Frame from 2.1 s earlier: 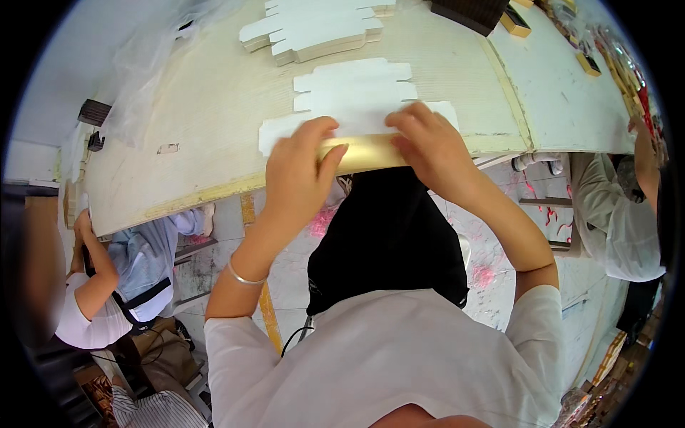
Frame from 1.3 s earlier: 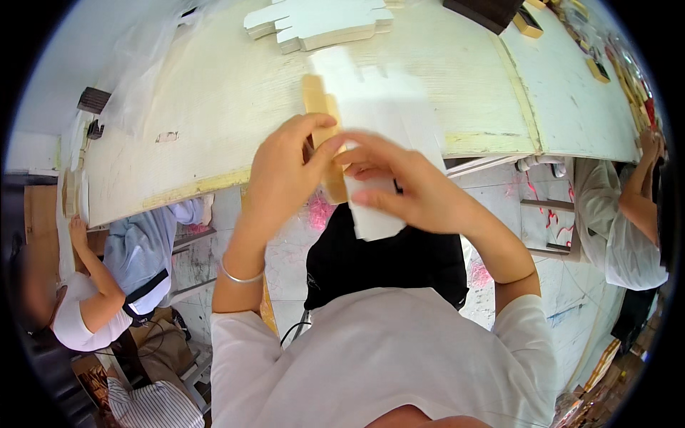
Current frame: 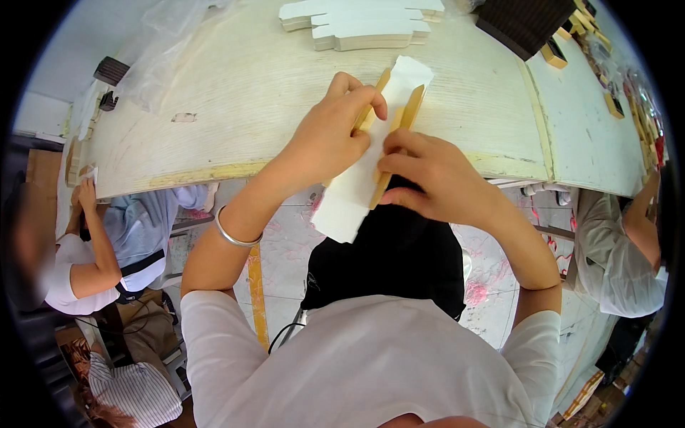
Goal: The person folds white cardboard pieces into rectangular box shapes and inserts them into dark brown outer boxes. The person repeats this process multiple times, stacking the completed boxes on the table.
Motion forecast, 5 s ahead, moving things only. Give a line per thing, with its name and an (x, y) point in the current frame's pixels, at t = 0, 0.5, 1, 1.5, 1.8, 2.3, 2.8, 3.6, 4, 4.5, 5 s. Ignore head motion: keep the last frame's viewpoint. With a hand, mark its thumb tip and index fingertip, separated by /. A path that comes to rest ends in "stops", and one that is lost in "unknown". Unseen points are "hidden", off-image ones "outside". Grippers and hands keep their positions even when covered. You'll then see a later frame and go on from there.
gold and white cardboard box: (377, 146) (405, 141) (401, 133) (407, 114) (405, 110) (414, 118) (392, 125) (393, 125) (395, 119) (398, 112) (392, 113)
left hand: (358, 134)/(381, 110) (386, 191)/(394, 171) (411, 178)/(401, 170) (428, 165)/(412, 135) (416, 158)/(402, 130) (385, 170)/(387, 163) (363, 180)/(378, 146) (399, 179)/(392, 167) (405, 180)/(406, 145) (400, 153)/(393, 126) (397, 161)/(393, 134)
right hand: (388, 196)/(393, 178) (431, 185)/(438, 178) (436, 197)/(419, 180) (416, 175)/(420, 138) (422, 170)/(421, 143) (418, 182)/(418, 165) (416, 184)/(413, 158) (429, 194)/(419, 163) (417, 176)/(416, 154) (413, 164)/(416, 132) (411, 168)/(400, 133)

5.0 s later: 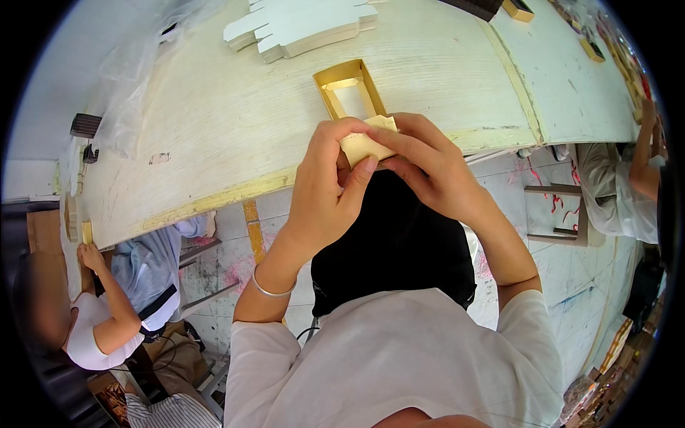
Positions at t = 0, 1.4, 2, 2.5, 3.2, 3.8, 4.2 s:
gold and white cardboard box: (356, 111) (358, 113) (367, 119) (388, 138) (379, 141) (371, 140) (376, 170)
dark brown plastic tray: hidden hidden outside (394, 117) (380, 125) (371, 131) (377, 160)
left hand: (372, 160)/(362, 133) (340, 152)/(311, 103) (346, 156)/(321, 91) (358, 164)/(356, 92) (359, 166)/(359, 92) (376, 168)/(362, 92) (374, 173)/(347, 80)

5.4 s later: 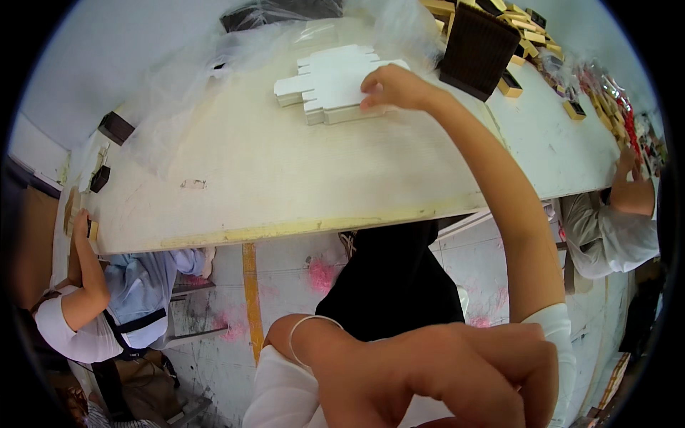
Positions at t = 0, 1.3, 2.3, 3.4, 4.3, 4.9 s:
gold and white cardboard box: (340, 77) (388, 167) (380, 217) (359, 197) (393, 188) (393, 171)
left hand: outside (375, 225)/(374, 205) (359, 209)/(356, 191) (336, 196)/(365, 161) (395, 224)/(386, 220) (386, 203)/(378, 183)
right hand: (360, 106)/(365, 93) (406, 223)/(400, 198) (424, 244)/(402, 214) (389, 185)/(378, 186) (420, 249)/(406, 217) (403, 219)/(406, 196)

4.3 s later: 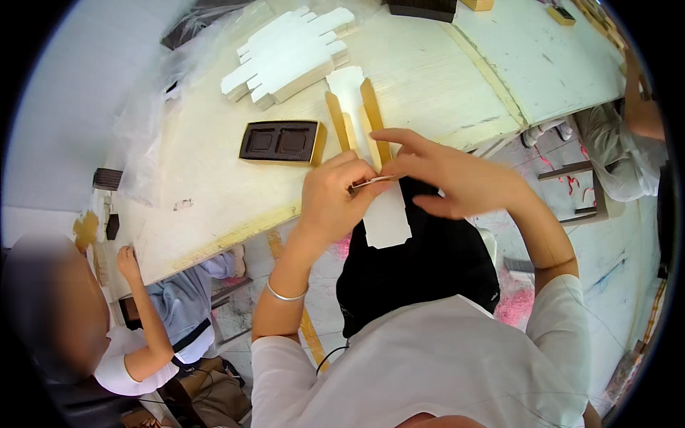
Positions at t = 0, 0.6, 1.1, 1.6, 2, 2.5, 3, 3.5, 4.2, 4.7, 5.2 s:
gold and white cardboard box: (366, 148) (356, 131) (356, 135) (347, 140) (357, 145) (351, 138) (348, 139) (341, 137) (347, 138) (363, 138) (366, 136)
left hand: (382, 186)/(369, 184) (361, 168)/(347, 147) (369, 187)/(363, 182) (362, 189)/(356, 159) (354, 196)/(342, 174) (369, 176)/(362, 167) (374, 178)/(367, 177) (355, 160)/(345, 148) (332, 163)/(315, 100) (352, 171)/(327, 126) (353, 174)/(335, 160)
right hand: (414, 207)/(386, 177) (383, 180)/(377, 155) (393, 185)/(384, 174) (387, 176)/(366, 149) (411, 174)/(389, 152) (380, 167)/(386, 160) (419, 196)/(385, 177) (375, 168)/(365, 156) (402, 173)/(371, 130) outside outside

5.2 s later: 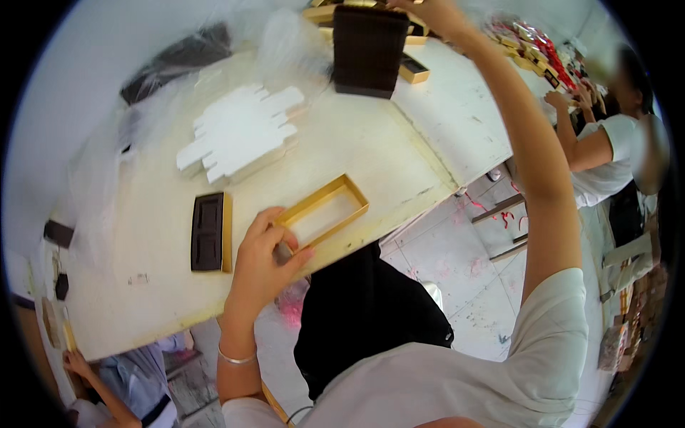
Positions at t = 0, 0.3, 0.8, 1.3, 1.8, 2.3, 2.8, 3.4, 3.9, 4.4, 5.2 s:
gold and white cardboard box: (319, 216) (330, 218) (334, 226) (331, 230) (481, 284) hidden hidden hidden hidden hidden hidden
dark brown plastic tray: (371, 12) (350, 179) (326, 222) (327, 226) (470, 283) hidden hidden hidden hidden hidden hidden
gold box with brown insert: (212, 232) (212, 232) (212, 232) (212, 232) (212, 232) (345, 275) hidden hidden hidden hidden hidden
gold and white cardboard box: hidden hidden hidden hidden (241, 125) (241, 125) (241, 125) (257, 154) (300, 236) (295, 231) (310, 249)
left hand: (308, 253)/(290, 240) (321, 250)/(286, 192) (318, 255)/(301, 206) (315, 257)/(299, 205) (255, 258)/(208, 218) (335, 318)/(307, 245) (268, 206)/(250, 169) (247, 185)/(241, 182) (311, 279)/(304, 266) (304, 266)/(291, 262) (290, 232)/(295, 209)
right hand: (390, 5)/outside (360, 130)/(363, 142) (374, 207)/(340, 188) (382, 225)/(350, 206) (505, 273)/(474, 255) (391, 302)/(340, 267) outside (345, 173)/(326, 139) (346, 260)/(331, 251) (326, 242)/(328, 238) (347, 258)/(336, 246)

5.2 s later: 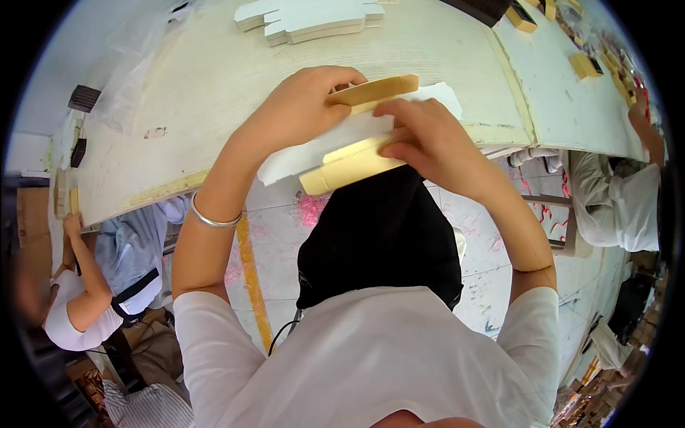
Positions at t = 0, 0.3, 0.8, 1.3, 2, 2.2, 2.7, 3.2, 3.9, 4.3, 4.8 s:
gold and white cardboard box: (359, 134) (358, 129) (348, 126) (384, 130) (380, 106) (376, 101) (377, 103) (379, 104) (372, 95) (368, 100) (365, 107)
left hand: (342, 108)/(356, 87) (338, 106)/(353, 83) (311, 128)/(342, 99) (373, 187)/(384, 153) (404, 168)/(390, 134) (403, 151)/(381, 114) (378, 139)/(371, 109) (380, 169)/(366, 160) (360, 150)/(368, 111) (353, 150)/(361, 125) (370, 159)/(365, 149)
right hand: (398, 157)/(392, 138) (375, 174)/(368, 163) (367, 180)/(363, 159) (406, 166)/(416, 155) (401, 157)/(405, 124) (391, 151)/(399, 106) (399, 155)/(403, 119) (392, 180)/(395, 165) (406, 156)/(401, 147) (405, 127)/(394, 114) (409, 177)/(388, 136)

